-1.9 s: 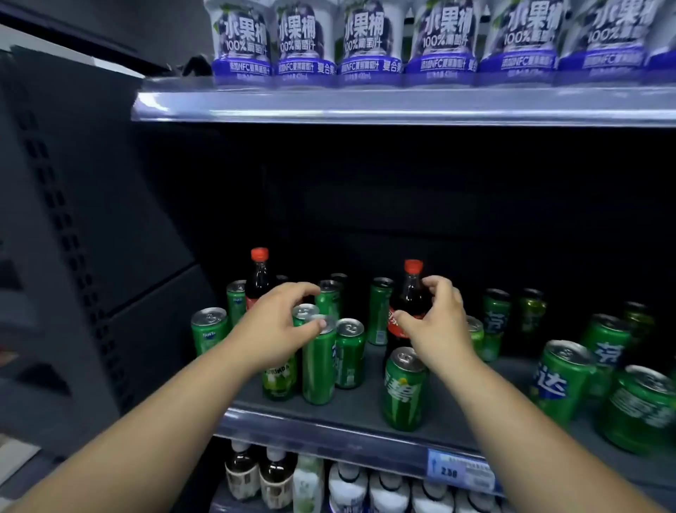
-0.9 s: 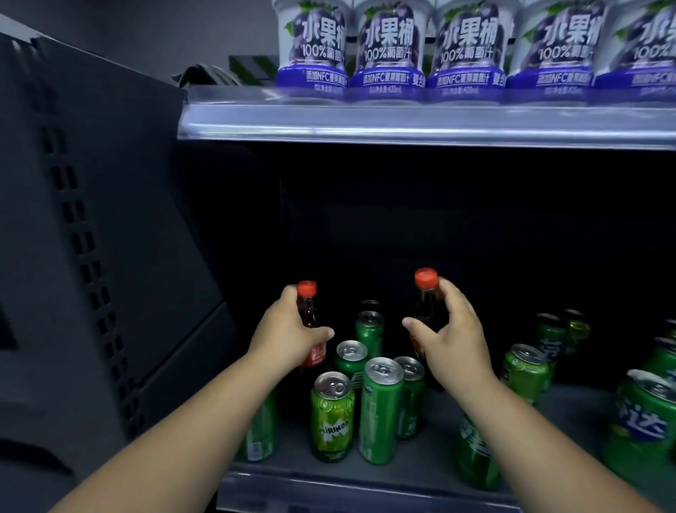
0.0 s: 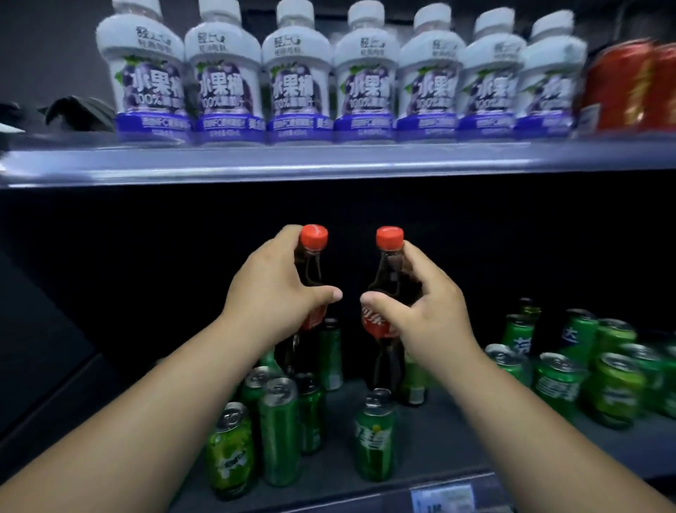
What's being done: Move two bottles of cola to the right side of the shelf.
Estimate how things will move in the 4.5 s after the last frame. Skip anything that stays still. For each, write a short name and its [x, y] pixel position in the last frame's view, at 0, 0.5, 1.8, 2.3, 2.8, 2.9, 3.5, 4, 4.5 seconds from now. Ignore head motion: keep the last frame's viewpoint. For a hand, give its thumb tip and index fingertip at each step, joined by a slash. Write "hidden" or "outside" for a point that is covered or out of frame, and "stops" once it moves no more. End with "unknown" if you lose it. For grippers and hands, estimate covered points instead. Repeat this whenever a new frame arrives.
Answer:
cola bottle with red cap: [308, 301] [606, 345] outside outside outside outside [638, 303] [642, 299] [643, 300]
cola bottle with red cap: [387, 312] outside outside outside outside outside outside outside outside
left hand: [342, 293]/[313, 238] [647, 326]/[596, 259] outside outside outside outside outside/[638, 260] outside/[648, 256] outside/[643, 290]
right hand: [359, 297]/[383, 237] [655, 345]/[675, 270] outside outside outside outside outside outside outside

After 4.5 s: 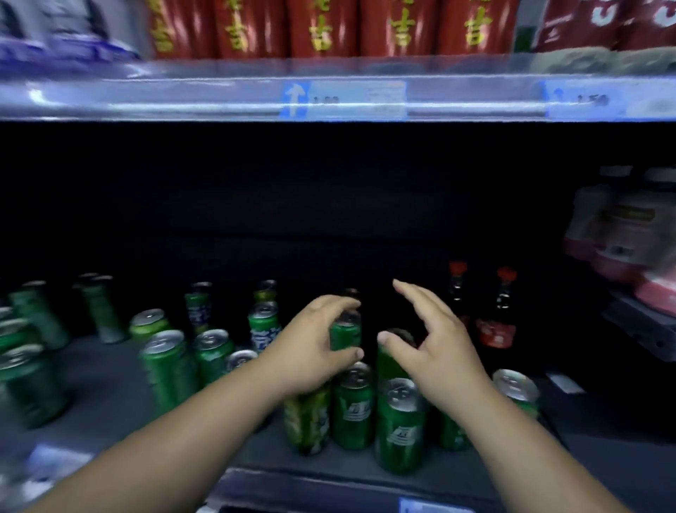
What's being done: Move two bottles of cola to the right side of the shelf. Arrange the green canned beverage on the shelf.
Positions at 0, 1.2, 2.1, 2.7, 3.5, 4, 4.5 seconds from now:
lime-green Mirinda can: hidden outside outside outside [89, 377] [82, 377] [82, 377]
left hand: [368, 349]/[365, 297] outside outside outside outside outside outside
right hand: [385, 332]/[395, 280] outside outside outside [71, 387]/[118, 356] outside outside/[15, 323]

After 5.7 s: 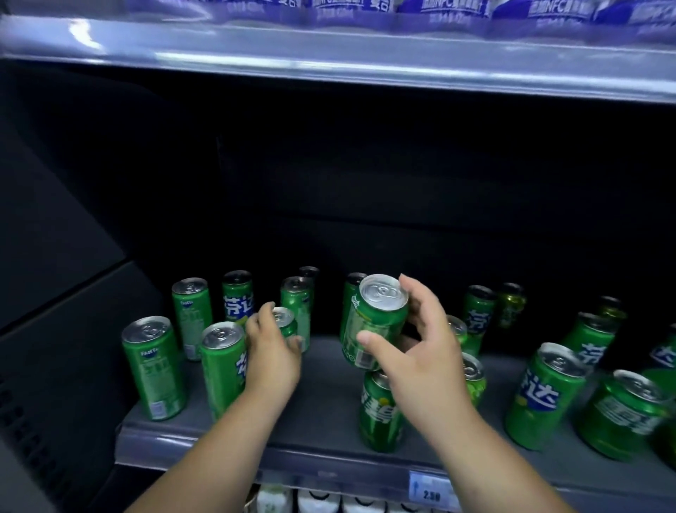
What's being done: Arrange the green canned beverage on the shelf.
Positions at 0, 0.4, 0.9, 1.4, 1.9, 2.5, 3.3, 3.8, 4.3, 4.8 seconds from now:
tall green Fanta can: [225, 369] [225, 369] [225, 369] [225, 369] [225, 369] [225, 369] [225, 369] [235, 372] [262, 376] [295, 389]
short green Sprite can: [374, 322] [417, 316] [605, 404] [639, 450] [634, 442] [624, 422] [621, 451] hidden hidden hidden
short green Sprite can: [283, 330] [334, 308] [515, 379] [535, 426] [521, 421] [527, 404] [535, 407] stops
tall green Fanta can: [155, 368] [155, 368] [155, 368] [155, 368] [155, 368] [155, 368] [155, 368] [159, 361] [201, 369] [232, 382]
left hand: [296, 340]/[274, 306] [355, 312]/[330, 270] [553, 401]/[532, 338] [579, 448]/[556, 393] [566, 447]/[532, 384] [561, 437]/[529, 364] [278, 382]/[253, 331] [164, 383]/[119, 321] [197, 380]/[171, 315] [231, 392]/[220, 317]
right hand: [359, 338]/[394, 278] [398, 331]/[434, 273] [561, 401]/[615, 351] [596, 450]/[651, 407] [594, 442]/[638, 402] [594, 422]/[636, 384] [349, 402]/[373, 343] [204, 386]/[236, 332] [230, 383]/[250, 334] [248, 400]/[284, 349]

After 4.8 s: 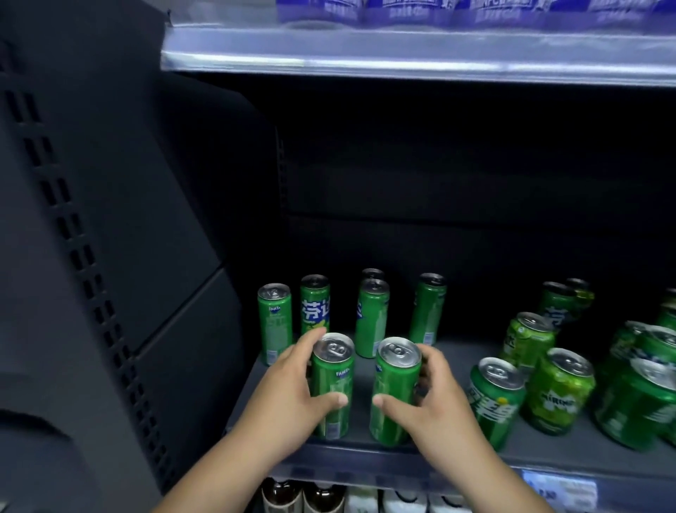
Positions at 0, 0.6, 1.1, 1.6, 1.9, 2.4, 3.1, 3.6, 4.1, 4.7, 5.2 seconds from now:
tall green Fanta can: [395, 391] [395, 390] [395, 390] [395, 390] [395, 390] [395, 390] [395, 390] [391, 388] [384, 388] stops
tall green Fanta can: [276, 323] [276, 323] [277, 323] [283, 327] [285, 327] [287, 330] [298, 338] [296, 329] stops
tall green Fanta can: [315, 307] [315, 307] [313, 312] [323, 321] [323, 320] [324, 322] [332, 322] stops
left hand: [347, 396]/[326, 322] [302, 301]/[267, 268] [286, 306]/[268, 283] [299, 307]/[271, 271] [303, 301]/[275, 271] [286, 296]/[275, 283] [292, 307]/[298, 299] [344, 369]/[329, 316] [359, 393]/[334, 326] [337, 428]/[331, 357] [362, 428]/[327, 386]
right hand: [371, 404]/[398, 352] [321, 299]/[326, 253] [317, 302]/[305, 261] [326, 321]/[316, 286] [326, 320]/[314, 280] [325, 324]/[318, 284] [337, 334]/[331, 295] [368, 371]/[371, 314] [362, 388]/[390, 345] [369, 432]/[404, 347] [370, 434]/[386, 374]

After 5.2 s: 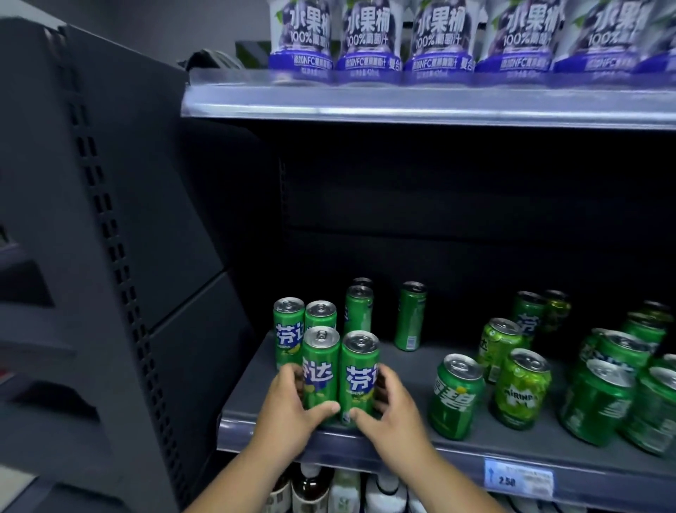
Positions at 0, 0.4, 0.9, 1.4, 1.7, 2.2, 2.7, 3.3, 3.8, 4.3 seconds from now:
tall green Fanta can: [358, 379] [352, 378] [323, 371] [320, 372] [318, 371] [319, 373] [321, 374] [315, 372] stops
tall green Fanta can: [320, 374] [315, 373] [288, 366] [282, 366] [280, 365] [282, 367] [283, 367] [281, 369] [279, 374] [279, 374]
tall green Fanta can: [288, 334] [288, 334] [288, 334] [286, 312] [287, 311] [287, 314] [290, 315] [289, 315] [283, 314] [283, 314]
left hand: [339, 413]/[312, 376] [319, 416]/[306, 364] [290, 407]/[280, 360] [298, 351]/[276, 287] [298, 326]/[302, 295] [299, 335]/[297, 304] [304, 338]/[301, 308] [306, 323]/[302, 288] [389, 331]/[382, 287] [473, 422]/[458, 360]
right hand: [346, 418]/[362, 366] [344, 408]/[355, 367] [309, 395]/[319, 354] [290, 366]/[327, 295] [283, 356]/[308, 298] [287, 360]/[309, 307] [286, 365]/[307, 306] [297, 363]/[326, 294] [408, 331]/[414, 282] [463, 405]/[484, 354]

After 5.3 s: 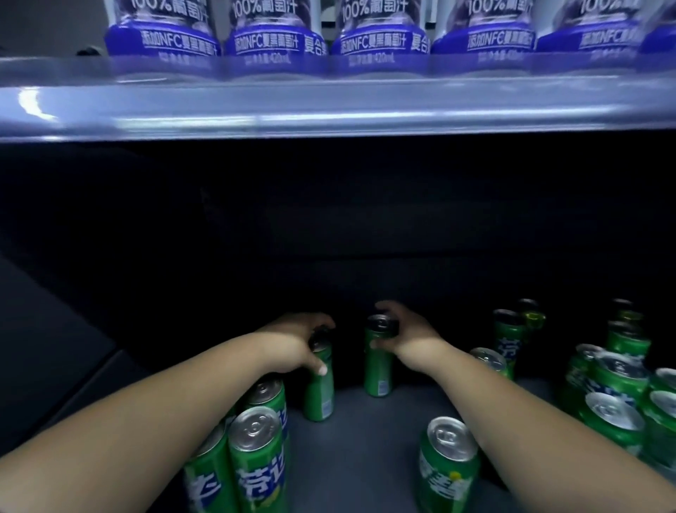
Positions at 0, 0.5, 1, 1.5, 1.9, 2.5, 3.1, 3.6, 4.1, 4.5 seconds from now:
tall green Fanta can: [319, 379] [328, 410] [328, 442] [322, 441] [318, 424] [305, 417] stops
tall green Fanta can: [379, 355] [381, 404] [382, 449] [378, 445] [360, 428] [344, 423] [348, 419] [349, 421] [355, 417] [355, 417]
left hand: [325, 370]/[333, 322] [344, 401]/[346, 351] [323, 442]/[351, 380] [328, 423]/[336, 374] [321, 401]/[331, 364] [307, 399]/[316, 365] [316, 398]/[318, 351] [317, 407]/[318, 346] [470, 502]/[464, 435] [593, 493]/[585, 431]
right hand: [372, 348]/[376, 307] [375, 395]/[368, 345] [377, 451]/[356, 379] [371, 437]/[356, 379] [355, 419]/[346, 373] [341, 413]/[333, 370] [350, 406]/[326, 351] [344, 417]/[332, 350] [517, 463]/[522, 414] [659, 486]/outside

